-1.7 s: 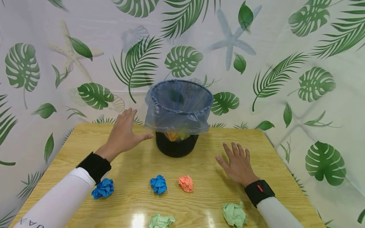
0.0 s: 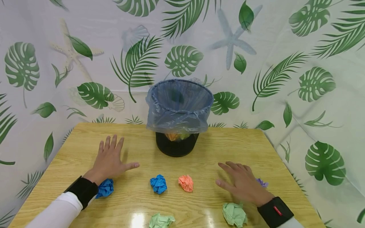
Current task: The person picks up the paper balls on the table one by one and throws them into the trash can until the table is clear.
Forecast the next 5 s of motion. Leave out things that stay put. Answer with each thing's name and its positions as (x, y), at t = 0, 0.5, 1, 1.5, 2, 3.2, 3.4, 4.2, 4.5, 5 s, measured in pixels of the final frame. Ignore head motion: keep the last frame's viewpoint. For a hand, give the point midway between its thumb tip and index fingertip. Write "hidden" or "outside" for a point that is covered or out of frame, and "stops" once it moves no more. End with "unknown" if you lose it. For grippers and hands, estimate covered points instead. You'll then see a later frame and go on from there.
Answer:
light green crumpled paper ball: (234, 214) (234, 214) (231, 215) (232, 215) (226, 168) (201, 93) (197, 93) hidden hidden hidden
right hand: (220, 167) (224, 193) (227, 209) (231, 205) (226, 161) (204, 92) (200, 92) (208, 100) (218, 109) (224, 135)

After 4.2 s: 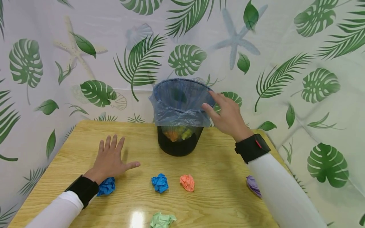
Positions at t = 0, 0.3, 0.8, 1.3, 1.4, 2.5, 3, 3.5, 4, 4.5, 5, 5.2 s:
purple crumpled paper ball: (253, 186) (253, 186) (253, 186) (253, 186) (253, 186) (250, 181) (244, 163) (237, 138) (226, 106) (207, 85) (196, 98) (186, 132)
right hand: (211, 100) (221, 109) (227, 135) (236, 153) (238, 158) (246, 177) (241, 161) (235, 138) (223, 110) (207, 89) (199, 89) (205, 89)

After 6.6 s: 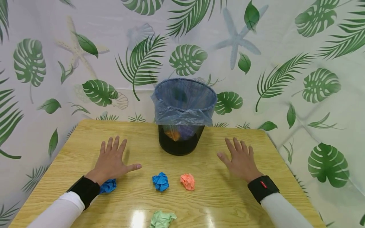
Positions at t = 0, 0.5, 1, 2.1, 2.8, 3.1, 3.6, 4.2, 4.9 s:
blue crumpled paper ball: (108, 186) (108, 186) (108, 186) (116, 169) (137, 122) (149, 100) (166, 87) (175, 94) (175, 132)

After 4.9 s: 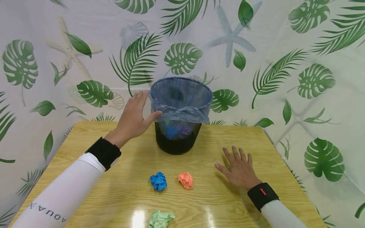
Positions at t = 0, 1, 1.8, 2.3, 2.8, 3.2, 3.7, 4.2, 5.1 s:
orange crumpled paper ball: (185, 181) (185, 181) (185, 181) (185, 181) (186, 182) (190, 175) (198, 144) (210, 106) (196, 95)
left hand: (162, 104) (142, 139) unknown

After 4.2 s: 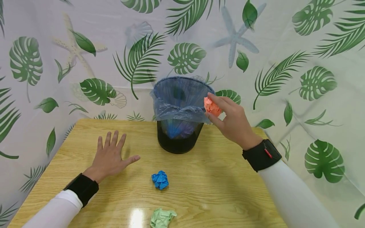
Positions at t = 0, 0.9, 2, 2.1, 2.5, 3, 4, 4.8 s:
orange crumpled paper ball: (213, 106) (198, 94) (184, 132) stops
blue crumpled paper ball: (160, 180) (160, 180) (160, 180) (160, 180) (160, 180) (160, 180) (161, 180) (163, 150)
right hand: (211, 107) (201, 94) (218, 114) (219, 119) (218, 136) (216, 149) (215, 155) (214, 155)

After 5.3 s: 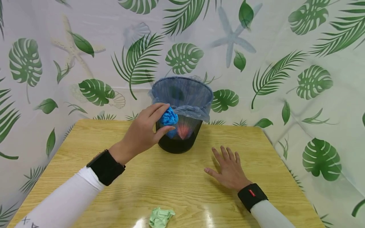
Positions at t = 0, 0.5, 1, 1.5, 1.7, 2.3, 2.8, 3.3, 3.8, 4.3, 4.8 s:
blue crumpled paper ball: (169, 117) (173, 93) (174, 92) hidden hidden hidden hidden hidden hidden hidden hidden
light green crumpled paper ball: (161, 218) (161, 218) (161, 218) (161, 218) (161, 218) (161, 218) (161, 218) (161, 218) (162, 215) (164, 207) (165, 163)
left hand: (178, 117) (181, 95) (182, 93) (179, 96) (175, 100) (164, 122) (167, 149) (173, 179) (175, 207) (175, 201) (176, 161)

